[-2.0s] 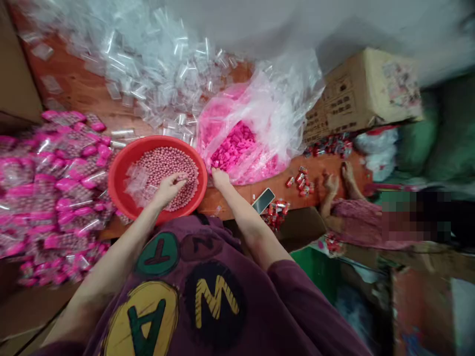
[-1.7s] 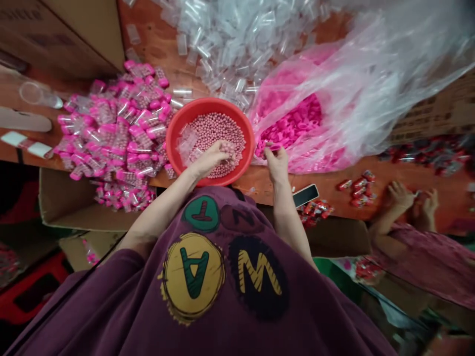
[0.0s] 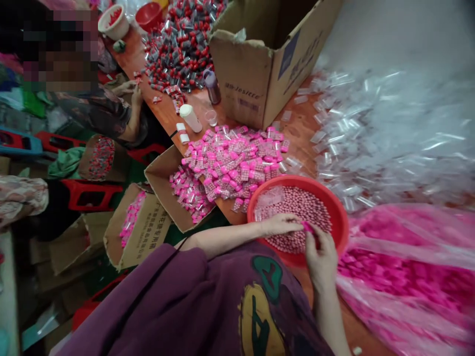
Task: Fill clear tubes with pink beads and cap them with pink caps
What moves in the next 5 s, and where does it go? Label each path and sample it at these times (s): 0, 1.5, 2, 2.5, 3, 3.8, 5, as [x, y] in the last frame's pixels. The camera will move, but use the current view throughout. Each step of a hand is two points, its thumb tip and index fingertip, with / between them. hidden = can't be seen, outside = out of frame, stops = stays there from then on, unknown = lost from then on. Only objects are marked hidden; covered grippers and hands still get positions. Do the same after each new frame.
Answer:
clear plastic tube: [300, 226] [307, 242] [295, 241] hidden hidden [294, 252] [237, 169]
pink cap: hidden [318, 241] [300, 236] [294, 244] [311, 255] [300, 248] [241, 163]
left hand: [315, 232]/[304, 228] [319, 242]/[316, 240] [312, 247]/[301, 245] unknown

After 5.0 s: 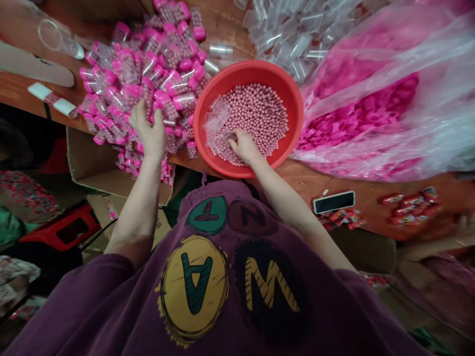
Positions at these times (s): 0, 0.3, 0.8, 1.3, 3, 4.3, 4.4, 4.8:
clear plastic tube: hidden hidden hidden [256, 134] [243, 132] [259, 140] [261, 142] [266, 150]
pink cap: hidden hidden hidden [309, 134] [259, 138] [264, 129] [267, 132] [270, 138]
left hand: [199, 119]/[202, 114] [238, 147]/[244, 143] [251, 144]/[256, 145] [264, 143]/[266, 127] [244, 105]/[254, 122] [273, 140]/[267, 140] [273, 140]/[268, 139] [277, 143]/[270, 145]
right hand: [229, 139]/[229, 135] [240, 143]/[236, 143] [311, 143]/[304, 139] [308, 133]/[308, 128] [267, 132]/[263, 133] [271, 140]/[264, 133] [272, 139]/[266, 129] [275, 141]/[268, 138]

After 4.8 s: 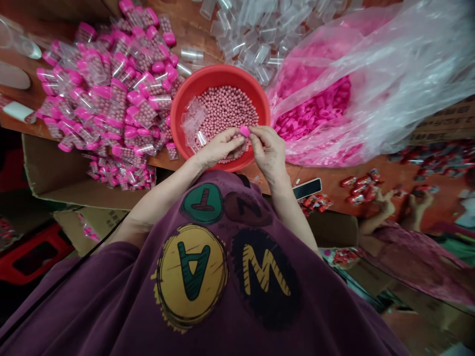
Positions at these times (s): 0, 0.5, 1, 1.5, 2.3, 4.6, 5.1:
pink cap: [244, 132] [248, 137] [253, 138] [251, 138] [240, 140] hidden hidden
left hand: [250, 135]/[245, 139] [253, 141]/[250, 143] [258, 144]/[253, 149] [253, 148]/[246, 145] [247, 150]/[238, 147] [207, 139]/[215, 131] [227, 141]/[229, 145]
right hand: [248, 134]/[242, 132] [254, 141]/[247, 135] [256, 144]/[248, 140] [256, 143]/[250, 138] [247, 147]/[241, 138] unknown

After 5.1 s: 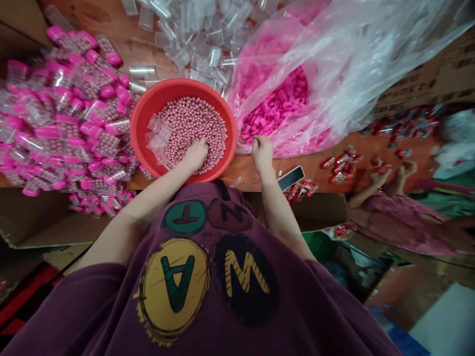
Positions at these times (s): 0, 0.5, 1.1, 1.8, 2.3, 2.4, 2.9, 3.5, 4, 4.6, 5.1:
clear plastic tube: hidden [202, 149] [202, 150] [201, 152] [199, 153] [200, 152] [209, 152] [206, 162] [209, 168] [210, 158] [176, 166]
pink cap: hidden [247, 130] [208, 139] [201, 143] [200, 142] [202, 143] [208, 141] [209, 151] [213, 153] [217, 155] [180, 159]
left hand: [200, 150]/[205, 152] [207, 153]/[210, 145] [207, 149]/[211, 146] [208, 146]/[204, 152] [210, 150]/[204, 155] [209, 152]/[205, 154] [212, 145]/[209, 149] [214, 157]/[210, 159] [215, 153]/[213, 162] [220, 163]/[217, 157] [188, 172]/[181, 164]
right hand: [252, 140]/[246, 139] [244, 130]/[245, 131] [210, 147]/[210, 143] [206, 146]/[205, 143] [207, 148]/[203, 151] [207, 148]/[204, 150] [214, 145]/[209, 144] [209, 147]/[209, 149] [212, 146]/[209, 145] [217, 132]/[213, 129] [171, 144]/[181, 148]

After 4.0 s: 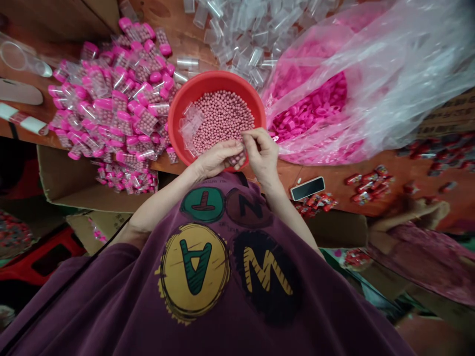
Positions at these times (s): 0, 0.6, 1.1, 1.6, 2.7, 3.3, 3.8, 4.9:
clear plastic tube: [237, 157] [238, 149] [204, 152] [194, 153] [235, 147] [240, 148] [239, 149] [225, 154]
pink cap: [242, 144] [245, 147] [210, 146] [193, 147] [239, 141] [243, 139] [241, 141] [227, 144]
left hand: [247, 143]/[242, 152] [248, 155]/[245, 150] [216, 158]/[209, 151] [199, 149]/[195, 149] [241, 143]/[235, 143] [243, 141]/[237, 146] [240, 145]/[244, 147] [224, 145]/[226, 148]
right hand: [247, 134]/[241, 136] [250, 124]/[246, 122] [205, 129]/[212, 136] [195, 154]/[195, 143] [239, 145]/[235, 135] [228, 155]/[241, 128] [232, 157]/[240, 131] [217, 160]/[223, 139]

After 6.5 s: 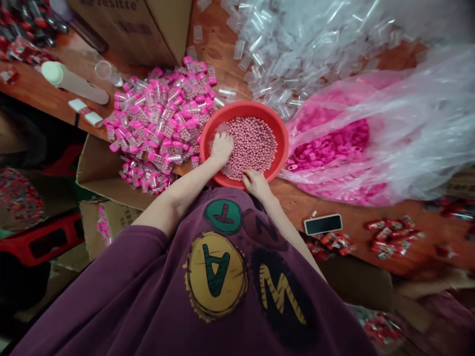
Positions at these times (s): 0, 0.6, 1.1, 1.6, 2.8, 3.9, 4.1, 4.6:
clear plastic tube: hidden [241, 155] [245, 156] [244, 152] [264, 154] [256, 156] [258, 159] [255, 167]
pink cap: hidden hidden hidden hidden hidden [263, 151] [264, 153] [259, 162]
left hand: [228, 143]/[234, 141] [243, 157]/[240, 155] [230, 132]/[221, 123] [244, 156]/[246, 150] [268, 156]/[269, 152] [260, 156]/[262, 152] [262, 156]/[263, 153] [261, 164]/[260, 165]
right hand: [243, 176]/[238, 173] [244, 158]/[243, 157] [246, 156]/[247, 155] [274, 162]/[271, 165] [293, 146]/[297, 142] [264, 153]/[260, 146] [268, 154]/[260, 148] [262, 169]/[261, 156]

